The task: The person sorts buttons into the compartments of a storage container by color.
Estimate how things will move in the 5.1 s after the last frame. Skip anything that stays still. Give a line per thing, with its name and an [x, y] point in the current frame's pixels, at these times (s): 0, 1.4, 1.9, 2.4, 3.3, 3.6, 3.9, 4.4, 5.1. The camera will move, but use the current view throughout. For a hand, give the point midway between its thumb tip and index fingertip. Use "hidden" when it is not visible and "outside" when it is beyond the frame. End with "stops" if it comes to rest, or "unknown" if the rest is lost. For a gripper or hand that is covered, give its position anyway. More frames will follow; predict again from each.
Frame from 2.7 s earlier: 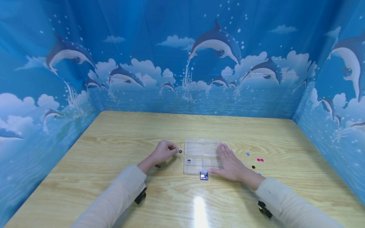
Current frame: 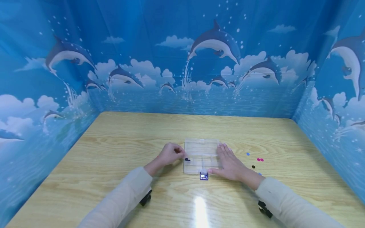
left hand: [185, 155] [175, 150] [170, 149] [165, 151] [158, 155] stops

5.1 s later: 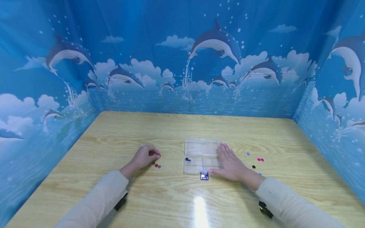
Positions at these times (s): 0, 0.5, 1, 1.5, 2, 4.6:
red button: [160, 156] [160, 156] [160, 156] [161, 156] [162, 155] [183, 151]
left hand: [159, 156] [159, 155] [158, 156] [159, 156] [160, 155] [181, 151]

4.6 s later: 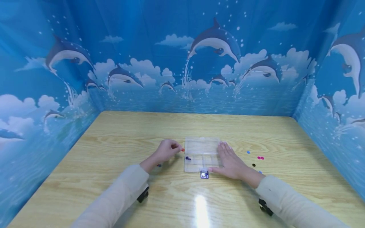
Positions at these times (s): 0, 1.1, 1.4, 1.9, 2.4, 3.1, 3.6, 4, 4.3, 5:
red button: [183, 150] [194, 152] [196, 154] [197, 156] stops
left hand: [181, 150] [192, 152] [194, 153] [196, 156] [197, 157] [191, 153] [186, 152] [183, 152] [179, 152] [174, 153]

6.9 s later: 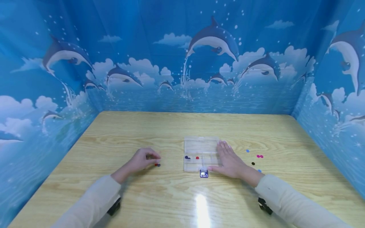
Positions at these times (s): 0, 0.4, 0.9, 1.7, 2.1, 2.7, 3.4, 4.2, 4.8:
red button: [156, 165] [156, 165] [156, 164] [156, 163] [156, 162] [158, 160] [163, 157] [167, 155] [170, 155]
left hand: [159, 161] [158, 164] [157, 165] [157, 163] [155, 162] [156, 160] [161, 156] [166, 154] [169, 154]

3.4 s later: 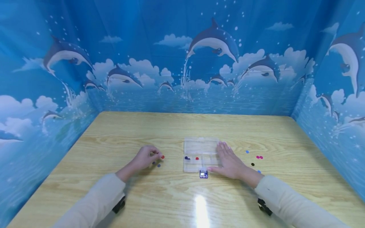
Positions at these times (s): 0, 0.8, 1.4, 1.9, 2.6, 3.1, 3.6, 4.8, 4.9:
red button: [163, 157] [167, 155] [170, 155] [175, 155] [185, 153] [193, 155] [197, 157] stops
left hand: [161, 156] [166, 155] [168, 155] [173, 154] [183, 154] [192, 155] [196, 157] [188, 153] [187, 153]

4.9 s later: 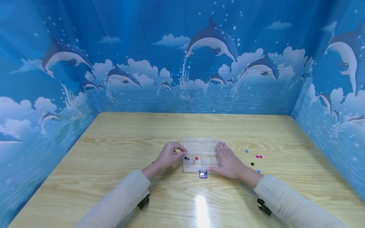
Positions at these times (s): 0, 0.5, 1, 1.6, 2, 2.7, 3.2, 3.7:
left hand: [186, 153] [180, 153] [174, 153] [168, 157] [164, 161] [159, 166] stops

